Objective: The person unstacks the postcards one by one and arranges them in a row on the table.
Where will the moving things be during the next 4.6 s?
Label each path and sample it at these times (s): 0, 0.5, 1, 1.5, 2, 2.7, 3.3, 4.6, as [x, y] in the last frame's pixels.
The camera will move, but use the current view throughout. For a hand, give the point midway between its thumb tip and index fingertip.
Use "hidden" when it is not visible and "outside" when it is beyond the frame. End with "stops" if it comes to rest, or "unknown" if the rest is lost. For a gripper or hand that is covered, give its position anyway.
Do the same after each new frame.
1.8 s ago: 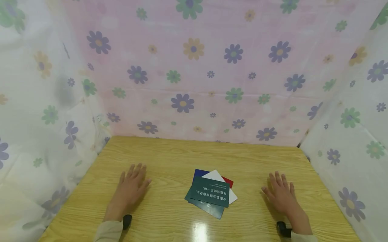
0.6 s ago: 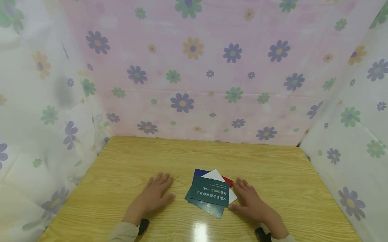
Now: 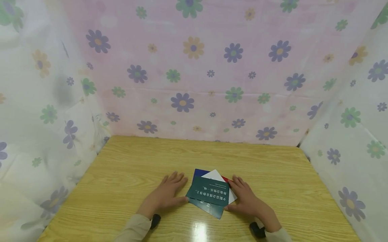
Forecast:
dark green postcard with two text lines: [210, 192] [209, 191] [209, 191] [209, 191] [208, 192] [207, 192] [208, 188] [208, 178]
right hand: [223, 194] [224, 194] [223, 195] [222, 195] [221, 194] [220, 192] [221, 190] [221, 180]

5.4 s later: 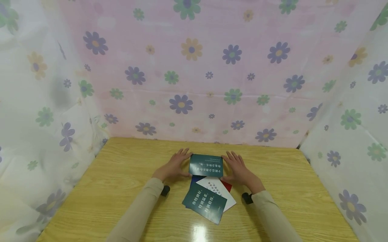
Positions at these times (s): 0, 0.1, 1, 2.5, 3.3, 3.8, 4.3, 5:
dark green postcard with two text lines: [206, 165] [206, 165] [206, 157] stops
left hand: [188, 164] [189, 162] [190, 155] [190, 155] [190, 176] [191, 193] [189, 195] [189, 197]
right hand: [218, 167] [217, 165] [217, 157] [217, 156] [213, 177] [210, 199] [214, 209] [216, 213]

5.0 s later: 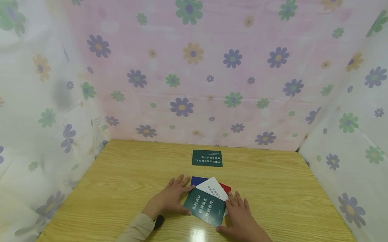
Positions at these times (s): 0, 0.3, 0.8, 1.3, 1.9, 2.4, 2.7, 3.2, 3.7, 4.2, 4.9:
dark green postcard with three text lines: [205, 206] [206, 206] [205, 207] [206, 206] [205, 203] [207, 201] [207, 199] [209, 195] [212, 190] [214, 186] [217, 181]
left hand: [189, 199] [189, 200] [189, 200] [189, 198] [186, 199] [187, 197] [188, 196] [190, 192] unknown
right hand: [216, 216] [216, 216] [216, 215] [217, 213] [218, 209] [220, 205] [221, 204] [223, 199] [226, 193] [227, 188] [230, 183]

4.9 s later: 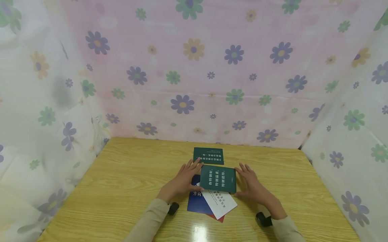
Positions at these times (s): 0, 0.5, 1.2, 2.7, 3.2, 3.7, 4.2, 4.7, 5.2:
dark green postcard with three text lines: [218, 179] [221, 173] [228, 164] [238, 156] stops
right hand: [231, 181] [233, 175] [239, 166] [248, 158] [248, 158] [248, 159] [236, 171] [224, 195] [220, 205]

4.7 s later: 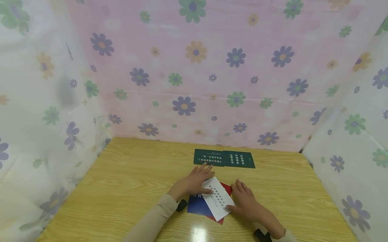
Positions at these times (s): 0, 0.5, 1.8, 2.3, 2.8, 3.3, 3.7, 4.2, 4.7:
white postcard: [216, 198] [216, 198] [206, 209] [205, 210] [205, 210] [204, 209] [202, 208] [198, 205] [193, 201]
left hand: [210, 182] [203, 195] [187, 205] [185, 208] [185, 208] [183, 207] [182, 207] [178, 203] [173, 198]
right hand: [225, 196] [220, 206] [218, 212] [218, 215] [217, 213] [217, 212] [215, 212] [211, 208] [206, 203]

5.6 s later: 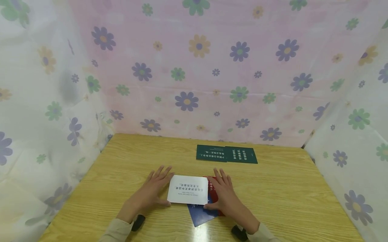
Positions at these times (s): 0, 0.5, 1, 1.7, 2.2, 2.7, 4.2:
white postcard: [188, 190] [183, 183] [180, 175] [179, 159] [180, 154] stops
left hand: [168, 188] [163, 182] [161, 174] [161, 158] [162, 153] [164, 149] [170, 155]
right hand: [201, 192] [196, 185] [192, 175] [189, 161] [190, 155] [191, 152] [193, 155]

